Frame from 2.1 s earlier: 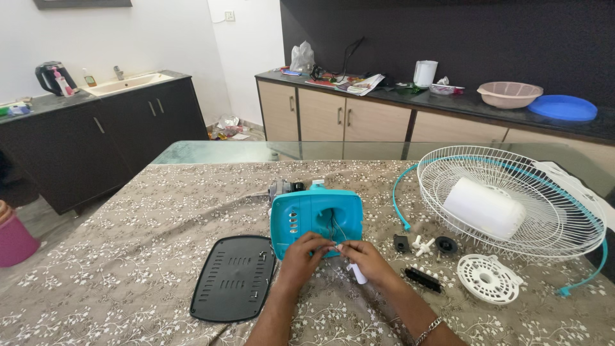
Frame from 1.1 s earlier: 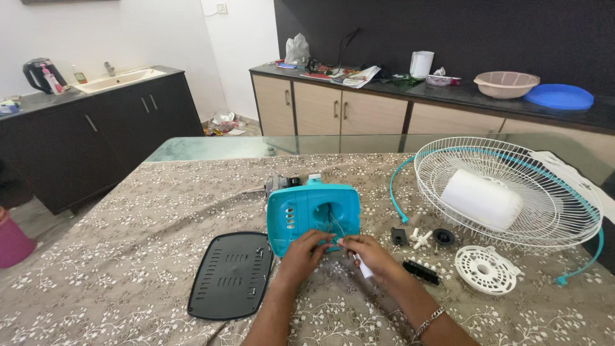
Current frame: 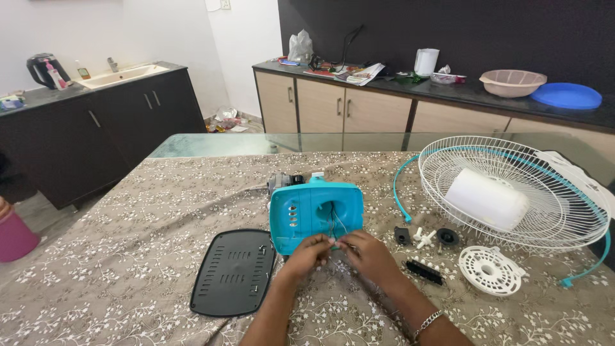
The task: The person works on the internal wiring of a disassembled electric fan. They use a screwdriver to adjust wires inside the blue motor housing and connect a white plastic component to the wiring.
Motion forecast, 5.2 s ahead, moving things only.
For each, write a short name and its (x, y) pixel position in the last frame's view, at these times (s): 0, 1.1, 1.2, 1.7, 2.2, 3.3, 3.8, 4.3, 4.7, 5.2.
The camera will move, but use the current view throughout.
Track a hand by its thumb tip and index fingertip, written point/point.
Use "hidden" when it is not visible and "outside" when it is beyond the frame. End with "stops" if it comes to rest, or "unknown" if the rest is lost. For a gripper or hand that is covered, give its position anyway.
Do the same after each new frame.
white cylindrical capacitor with wires: hidden hidden hidden (367, 268) hidden hidden hidden hidden (345, 253) (350, 244)
left hand: (333, 239)/(332, 245) (333, 243)/(339, 248) (332, 241)/(335, 245) (329, 248)/(333, 242) (329, 247)/(331, 247) (331, 243)/(331, 242) (325, 237)/(320, 223) (328, 241)/(324, 230) (324, 235)/(323, 229) (304, 222)/(299, 216)
right hand: (342, 249)/(340, 241) (342, 249)/(342, 243) (340, 245)/(340, 242) (344, 243)/(342, 251) (338, 252)/(339, 246) (341, 249)/(342, 243) (338, 243)/(339, 240) (336, 246)/(336, 242) (333, 260)/(334, 249) (338, 247)/(338, 236)

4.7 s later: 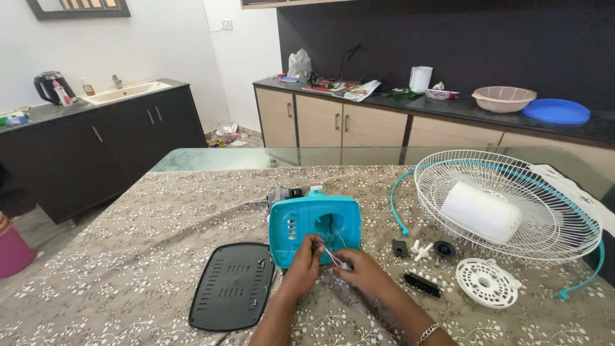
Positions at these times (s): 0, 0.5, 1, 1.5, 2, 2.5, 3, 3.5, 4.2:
blue plastic fan base housing: (314, 228) (314, 228) (317, 230) (342, 239) (332, 246) (347, 230) (331, 230) (327, 226) (330, 225)
white cylindrical capacitor with wires: (344, 265) (349, 256) (352, 259) (398, 244) (401, 244) (386, 247) (378, 234) (381, 237) (387, 223)
left hand: (323, 248)/(322, 242) (303, 234)/(298, 229) (318, 218)/(334, 231) (396, 269)/(390, 262) (374, 246)/(364, 247) (329, 216)/(315, 212) (293, 220)/(290, 222) (285, 219)/(267, 216) (342, 241)/(332, 238)
right hand: (332, 273)/(333, 261) (337, 259)/(337, 249) (341, 264)/(341, 255) (404, 239)/(409, 222) (389, 239)/(395, 231) (387, 244)/(388, 227) (369, 237)/(376, 219) (375, 237)/(373, 229) (378, 225)/(383, 211)

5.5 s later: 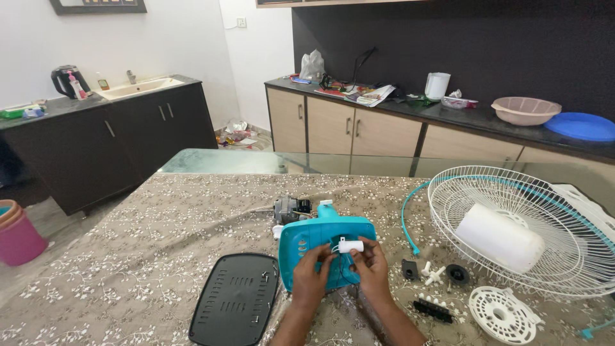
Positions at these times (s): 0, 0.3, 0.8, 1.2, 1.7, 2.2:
left hand: (331, 257)/(327, 246) (336, 256)/(332, 242) (341, 254)/(333, 240) (345, 256)/(338, 241) (343, 254)/(336, 239) (339, 257)/(328, 237)
right hand: (354, 251)/(358, 240) (358, 250)/(357, 239) (355, 253)/(357, 239) (356, 253)/(357, 238) (362, 254)/(363, 247) (298, 285)/(302, 276)

